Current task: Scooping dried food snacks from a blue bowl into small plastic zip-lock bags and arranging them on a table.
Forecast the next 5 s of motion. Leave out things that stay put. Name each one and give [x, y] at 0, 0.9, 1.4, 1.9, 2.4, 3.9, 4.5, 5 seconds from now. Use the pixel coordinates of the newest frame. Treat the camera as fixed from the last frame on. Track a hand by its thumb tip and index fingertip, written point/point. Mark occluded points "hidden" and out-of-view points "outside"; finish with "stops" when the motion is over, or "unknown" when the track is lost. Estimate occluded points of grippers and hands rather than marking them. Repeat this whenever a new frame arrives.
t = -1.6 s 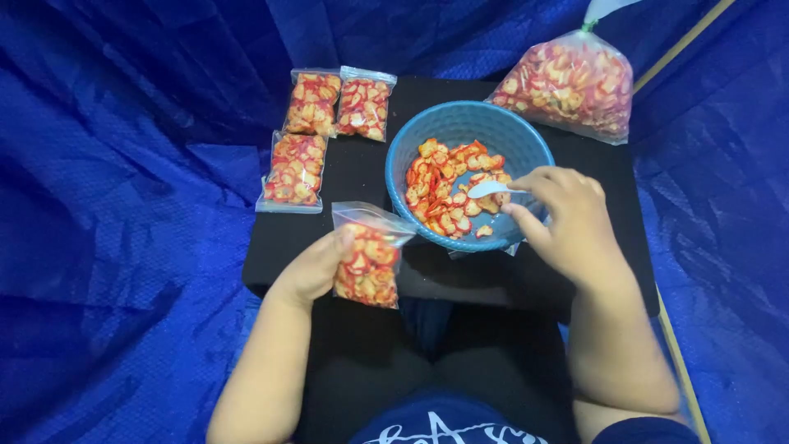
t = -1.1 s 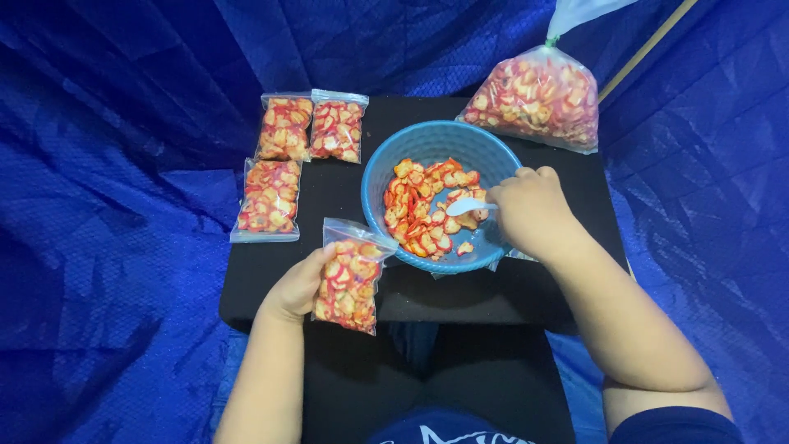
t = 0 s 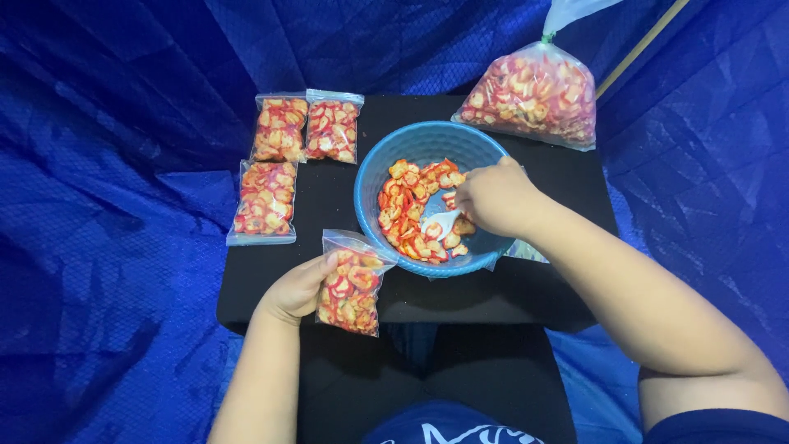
white plastic spoon: [449, 218] [398, 221] [371, 224] [451, 195] [449, 230] [384, 217] [452, 219] [453, 211]
right hand: [467, 205]/[465, 203] [427, 211]/[424, 210] [407, 229]/[392, 217] [473, 192]/[469, 185] [474, 219]/[468, 223] [419, 216]/[413, 209] [473, 210]/[471, 210] [484, 203]/[478, 204]

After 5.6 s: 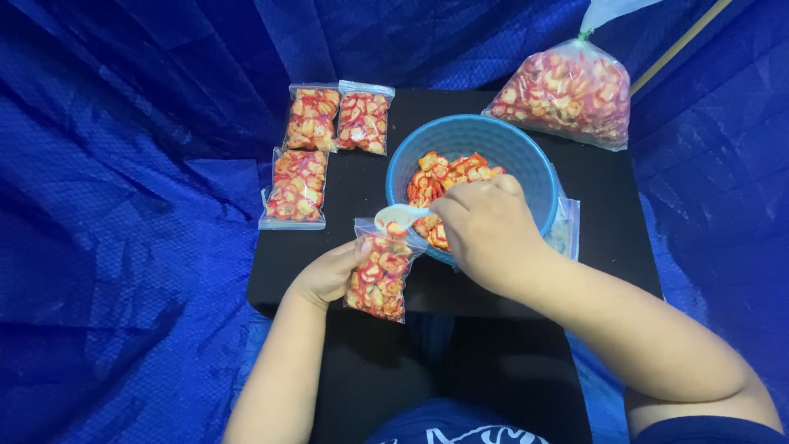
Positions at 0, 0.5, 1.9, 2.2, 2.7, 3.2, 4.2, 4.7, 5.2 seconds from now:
small zip-lock bag of snacks: [382, 271] [381, 271] [382, 268] [379, 263] [405, 287] [432, 298] [420, 307] stops
white plastic spoon: [413, 215] [405, 219] [513, 213] [506, 217] [514, 226] stops
left hand: [363, 247]/[387, 244] [362, 246]/[387, 240] [363, 244]/[387, 240] [362, 238]/[385, 233] [379, 260]/[413, 268] [445, 324]/[430, 275] [428, 317]/[418, 283] [443, 334]/[419, 276] [422, 317]/[416, 290]
right hand: [440, 216]/[435, 207] [433, 225]/[428, 210] [543, 236]/[531, 225] [542, 247]/[520, 233] [462, 335]/[461, 289] [441, 320]/[441, 281] [435, 299]/[435, 292] [444, 294]/[439, 266] [457, 288]/[442, 273]

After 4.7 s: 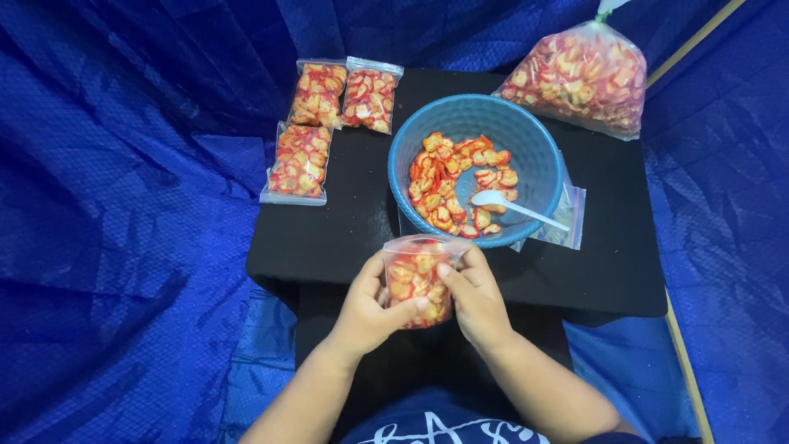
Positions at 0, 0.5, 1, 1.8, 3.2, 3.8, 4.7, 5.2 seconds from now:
small zip-lock bag of snacks: [419, 282] [418, 279] [410, 290] [398, 278] [406, 299] [396, 273] [432, 273] [426, 294]
left hand: [434, 308]/[414, 250] [415, 292]/[411, 265] [414, 302]/[404, 273] [408, 308]/[395, 271] [409, 328]/[387, 249] [395, 305]/[384, 257] [374, 279]/[379, 273] [374, 278]/[380, 280]
right hand: [438, 270]/[435, 241] [451, 263]/[437, 248] [444, 264]/[428, 259] [413, 278]/[411, 253] [432, 279]/[418, 270] [412, 306]/[410, 258] [459, 320]/[470, 251] [470, 343]/[449, 261]

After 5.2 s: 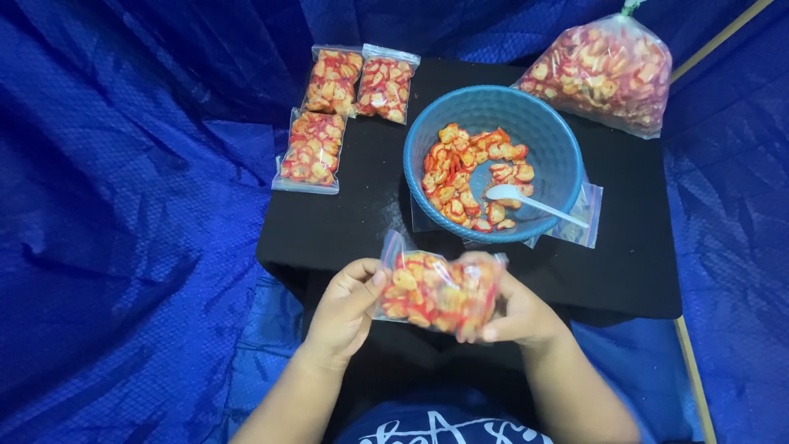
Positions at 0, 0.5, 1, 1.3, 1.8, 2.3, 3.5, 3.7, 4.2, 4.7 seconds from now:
small zip-lock bag of snacks: [438, 290] [421, 290] [417, 308] [414, 320] [425, 304] [421, 300] [405, 306] [407, 305] [408, 301] [413, 295]
left hand: [385, 272]/[391, 274] [381, 267]/[384, 264] [382, 274]/[383, 261] [389, 285]/[384, 238] [403, 304]/[386, 241] [402, 300]/[406, 272] [405, 299]/[407, 270] [396, 299]/[403, 264] [394, 284]/[394, 251] [410, 299]/[398, 265]
right hand: [482, 342]/[462, 257] [507, 256]/[430, 281] [454, 304]/[405, 284] [438, 295]/[394, 306] [458, 274]/[404, 283] [449, 310]/[409, 279] [420, 337]/[410, 289] [418, 334]/[415, 284] [433, 306]/[409, 291] [425, 318]/[423, 276]

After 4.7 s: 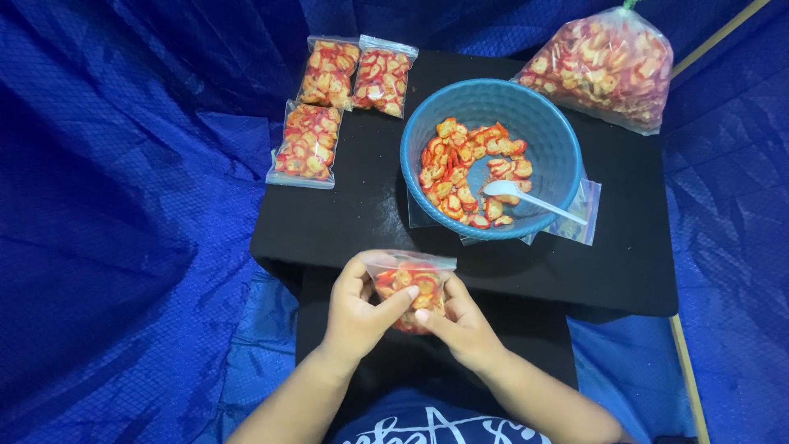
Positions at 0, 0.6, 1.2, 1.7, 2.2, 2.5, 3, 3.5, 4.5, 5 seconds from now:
small zip-lock bag of snacks: [411, 291] [405, 301] [419, 310] [422, 310] [422, 310] [422, 307] [422, 307] [420, 303] [415, 288] [414, 291]
left hand: [408, 296]/[396, 261] [391, 283]/[396, 267] [427, 306]/[423, 289] [427, 303]/[426, 290] [425, 299]/[425, 288] [425, 299]/[425, 287] [424, 291]/[424, 281] [423, 282]/[424, 276] [409, 265]/[411, 256] [408, 267]/[410, 259]
right hand: [423, 315]/[421, 273] [424, 321]/[414, 278] [436, 293]/[431, 286] [427, 301]/[427, 290] [427, 299]/[424, 288] [428, 295]/[425, 288] [427, 288]/[425, 286] [423, 280]/[422, 284] [426, 263]/[424, 263] [427, 266]/[425, 268]

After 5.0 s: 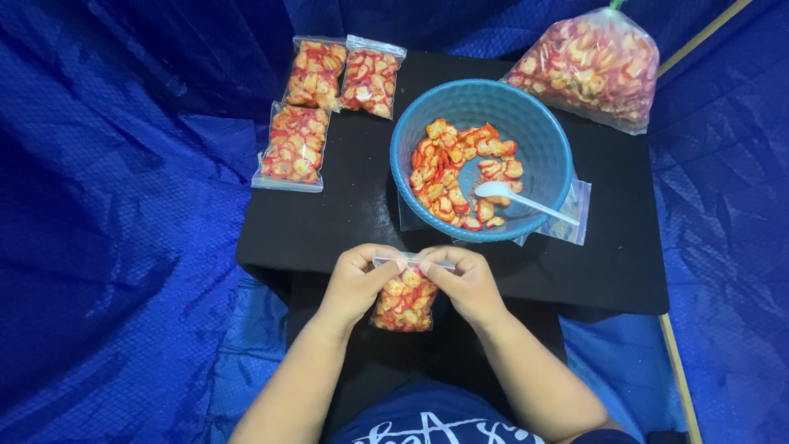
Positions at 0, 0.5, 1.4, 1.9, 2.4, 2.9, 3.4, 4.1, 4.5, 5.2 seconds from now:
small zip-lock bag of snacks: [406, 294] [413, 282] [421, 268] [435, 263] [431, 264] [434, 267] [447, 263] [414, 273] [420, 264] [399, 243]
left hand: [399, 270]/[402, 261] [402, 327]/[399, 266] [439, 296]/[420, 264] [448, 298]/[414, 227] [438, 295]/[412, 240] [443, 304]/[428, 261] [408, 303]/[393, 232] [415, 311]/[391, 249] [422, 302]/[395, 243] [407, 275]/[387, 257]
right hand: [419, 269]/[417, 270] [460, 248]/[455, 254] [451, 290]/[424, 252] [440, 298]/[443, 273] [441, 306]/[438, 265] [466, 287]/[469, 251] [458, 276]/[479, 251] [426, 302]/[433, 253] [430, 286]/[429, 246] [400, 274]/[409, 244]

